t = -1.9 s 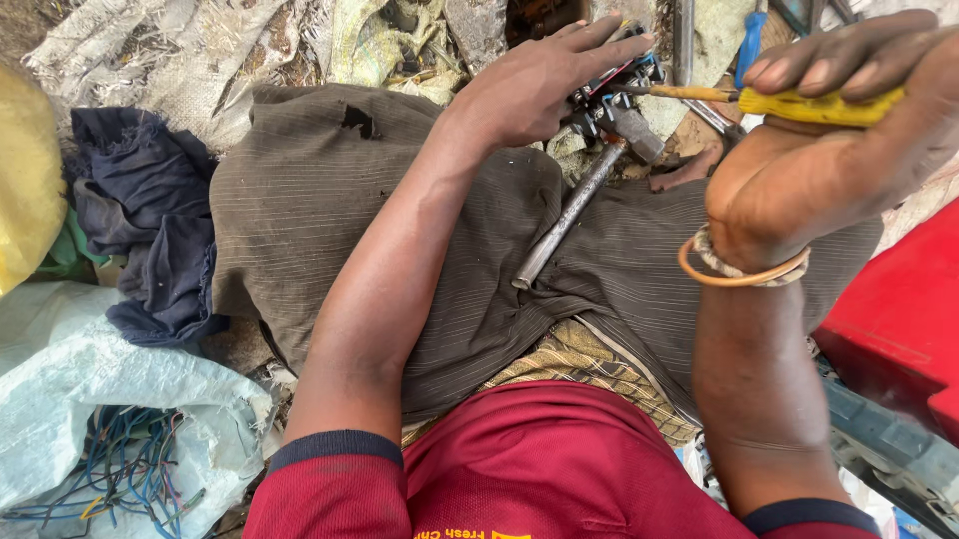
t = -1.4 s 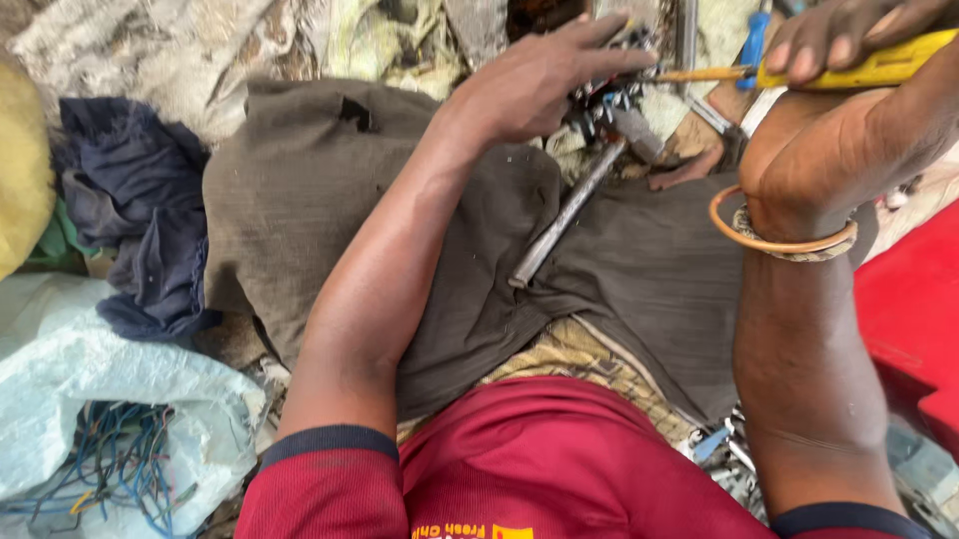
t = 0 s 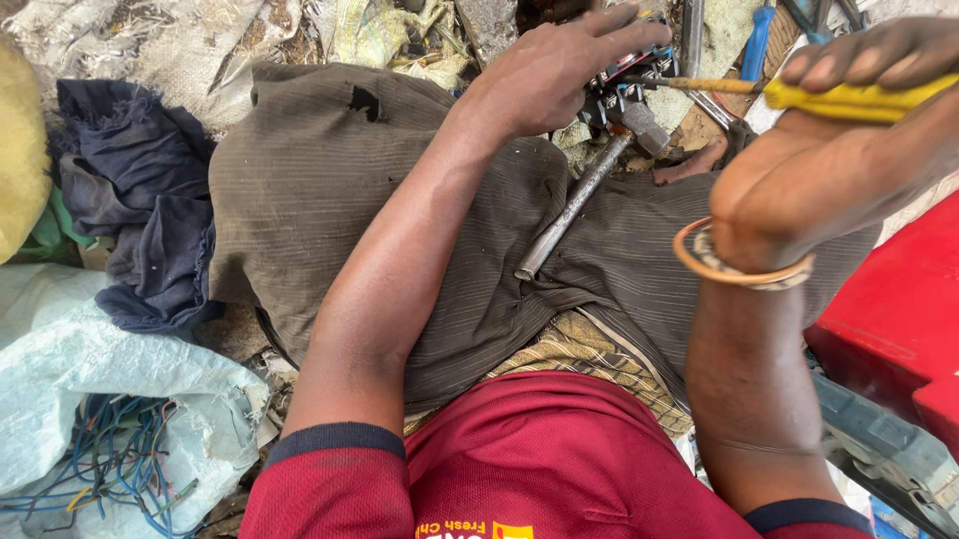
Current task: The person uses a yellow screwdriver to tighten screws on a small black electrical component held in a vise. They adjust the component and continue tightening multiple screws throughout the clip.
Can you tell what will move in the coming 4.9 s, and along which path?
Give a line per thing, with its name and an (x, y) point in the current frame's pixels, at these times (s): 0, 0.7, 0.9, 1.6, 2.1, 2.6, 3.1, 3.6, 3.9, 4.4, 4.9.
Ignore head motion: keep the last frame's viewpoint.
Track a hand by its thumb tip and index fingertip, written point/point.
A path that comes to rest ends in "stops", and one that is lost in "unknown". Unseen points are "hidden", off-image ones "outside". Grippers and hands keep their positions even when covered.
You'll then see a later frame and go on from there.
yellow screwdriver: (782, 93) (759, 95) (763, 87) (745, 101) (745, 85) (747, 98) (750, 93) (730, 55) (740, 78) (768, 94) (747, 87)
small black electrical component: (623, 78) (617, 71) (615, 71) (608, 65) (614, 63) (616, 65) (615, 62) (618, 61) (616, 61) (622, 60) (626, 56)
left hand: (560, 72)/(659, 32) (549, 62)/(645, 21) (553, 109)/(630, 28) (576, 123)/(632, 13) (577, 110)/(641, 8) (587, 125)/(639, 9) (584, 121)/(638, 9) (588, 106)/(648, 1) (572, 112)/(643, 9) (580, 110)/(653, 5) (580, 99)/(641, 67)
right hand: (916, 131)/(828, 131) (869, 64)/(832, 78) (755, 101)/(792, 78) (757, 128)/(783, 102) (759, 101)/(751, 71) (751, 131)/(755, 94) (768, 126)/(770, 99) (742, 103)/(763, 43) (740, 98)/(779, 77) (776, 110)/(773, 74) (759, 126)/(760, 85)

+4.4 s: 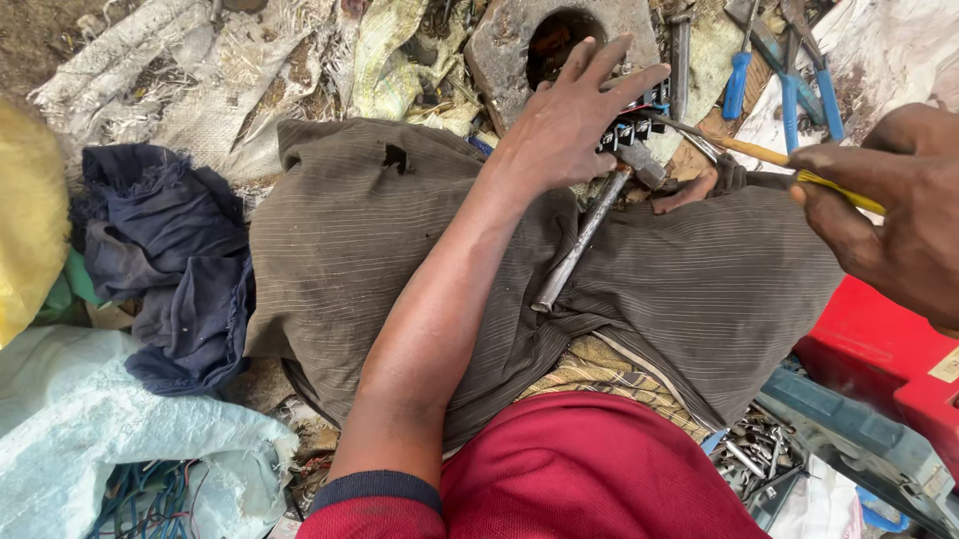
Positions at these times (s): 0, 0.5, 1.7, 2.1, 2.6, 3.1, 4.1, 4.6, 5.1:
yellow screwdriver: (788, 162) (762, 150) (754, 151) (746, 132) (752, 140) (756, 155) (728, 136) (821, 173) (859, 277)
small black electrical component: (635, 114) (638, 110) (635, 111) (638, 108) (638, 118) (637, 118) (639, 117) (617, 116) (595, 114)
left hand: (595, 157)/(665, 68) (594, 146)/(653, 120) (580, 141)/(637, 59) (578, 143)/(639, 65) (591, 154)/(637, 70) (585, 152)/(643, 70) (586, 154)/(635, 72) (596, 167)/(633, 70) (598, 167)/(610, 71)
right hand: (797, 177)/(791, 144) (775, 184)/(773, 147) (770, 179)/(780, 166) (768, 167)/(761, 144) (804, 186)/(749, 142) (775, 185)/(768, 152) (790, 202)/(756, 129) (836, 197)/(842, 159) (854, 287)/(877, 292)

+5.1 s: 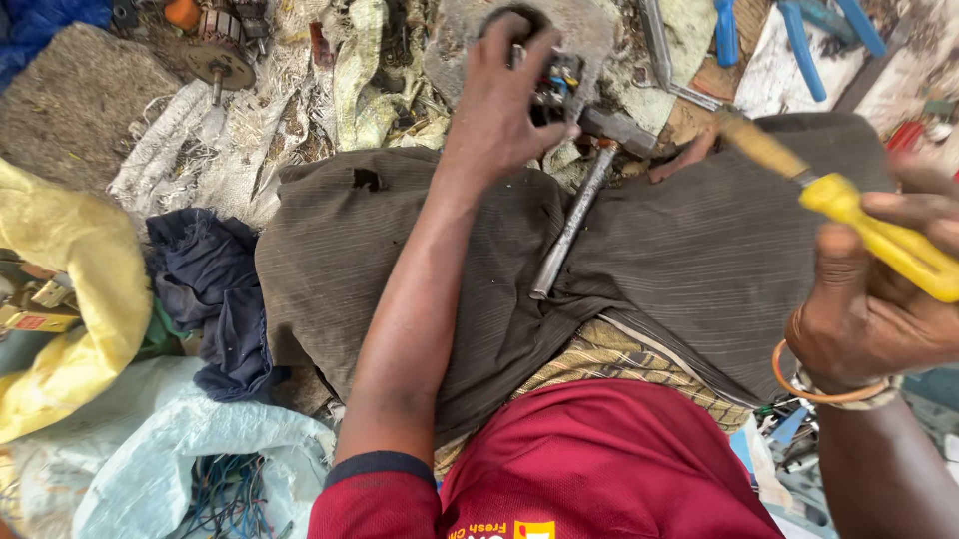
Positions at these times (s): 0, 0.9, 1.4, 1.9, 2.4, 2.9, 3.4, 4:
yellow screwdriver: (832, 198) (622, 101) (632, 77) (643, 47) (791, 126) (689, 129) (662, 119) (647, 121)
small black electrical component: (551, 84) (551, 102) (561, 118) (580, 112) (580, 112) (581, 103) (580, 106) (581, 124)
left hand: (570, 137)/(553, 36) (563, 153)/(508, 63) (589, 167)/(544, 72) (566, 163)/(568, 60) (545, 148)/(604, 91) (541, 147)/(592, 128) (540, 145)/(599, 115) (552, 150)/(588, 119)
right hand: (828, 211)/(856, 212) (580, 77)/(587, 67) (524, 27)/(568, 48) (615, 52)/(622, 4) (773, 125)/(809, 102) (645, 138)/(683, 111) (638, 141)/(656, 116) (608, 142)/(634, 125)

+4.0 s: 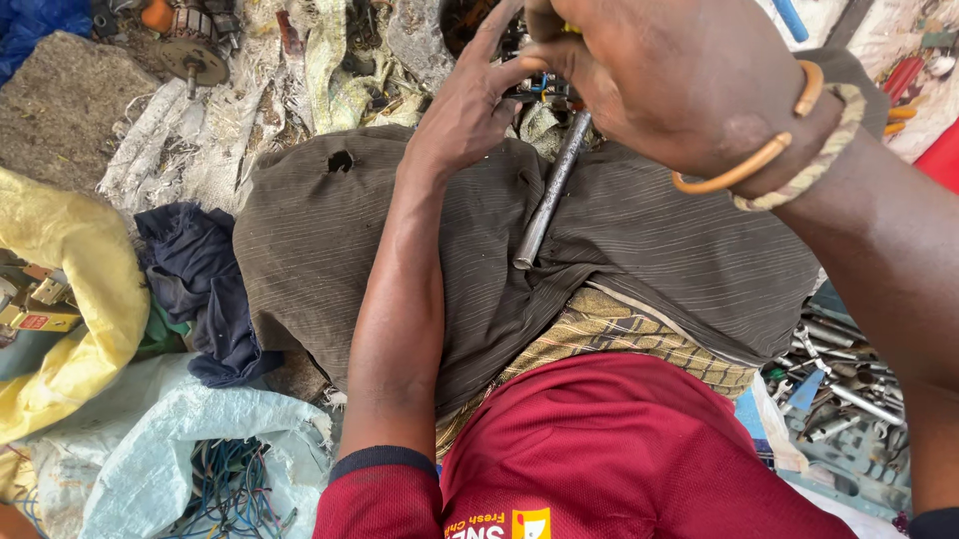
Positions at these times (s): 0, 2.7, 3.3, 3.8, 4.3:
yellow screwdriver: (569, 25) hidden (601, 38) (587, 55) (622, 50)
small black electrical component: (542, 75) (542, 57) (541, 47) (544, 52) (553, 55)
left hand: (517, 107)/(549, 68) (520, 91)/(539, 15) (520, 83)/outside (518, 88)/outside (518, 93)/outside

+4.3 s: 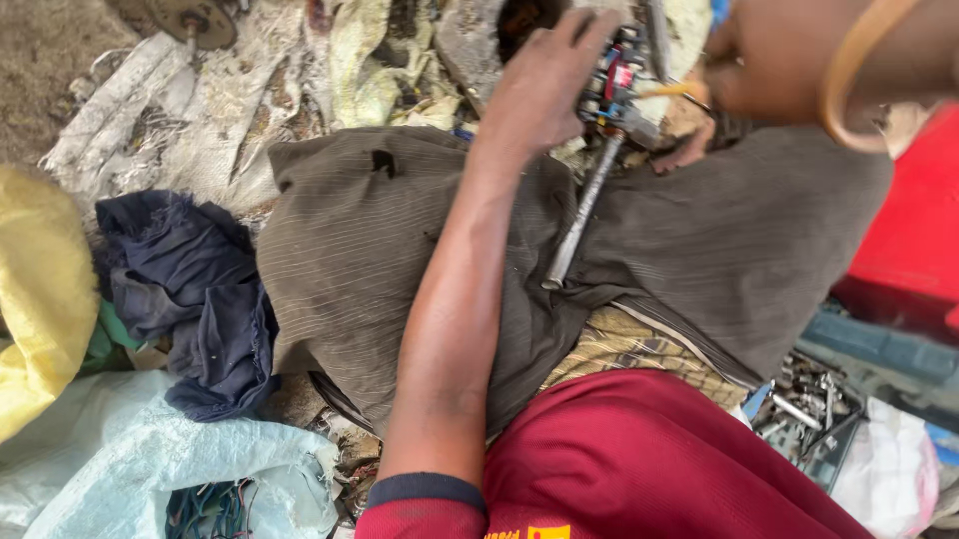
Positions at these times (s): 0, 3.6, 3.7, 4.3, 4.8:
small black electrical component: (611, 81) (579, 109) stops
left hand: (563, 111)/(609, 17) (563, 115)/(606, 73) (563, 114)/(609, 69) stops

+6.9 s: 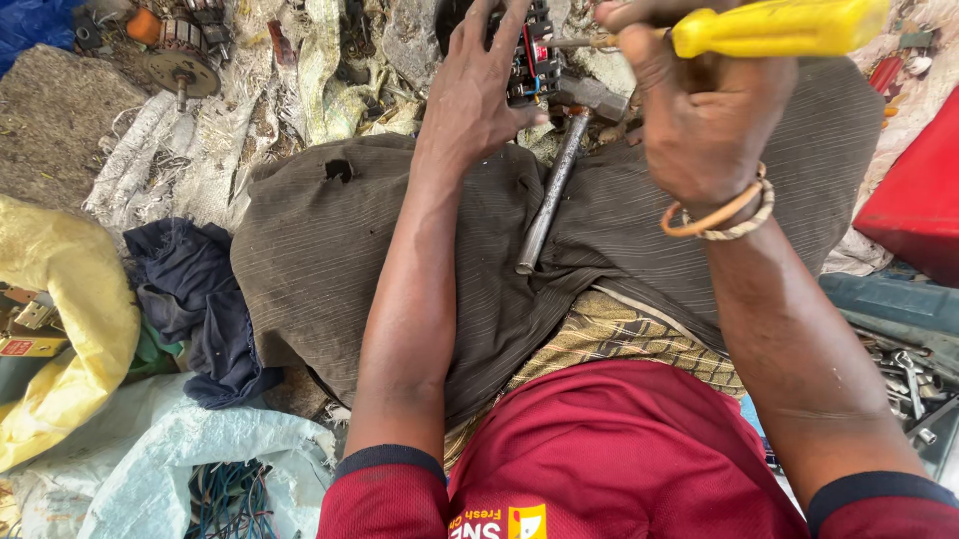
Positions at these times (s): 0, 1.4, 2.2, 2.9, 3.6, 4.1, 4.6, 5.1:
yellow screwdriver: (716, 33) outside outside outside (571, 11) (591, 1) outside (586, 14)
small black electrical component: (530, 54) (540, 71) (540, 72) (542, 78) (547, 73) (553, 67) stops
left hand: (535, 120)/outside (499, 105)/(565, 46) (499, 105)/(568, 41) (516, 121)/(551, 8) (557, 132)/outside (551, 126)/outside (536, 137)/(547, 11) (554, 112)/(567, 9)
right hand: (622, 32)/(627, 24) (561, 22)/outside (565, 14)/outside (548, 32)/outside outside outside (533, 6)/outside (610, 45)/outside

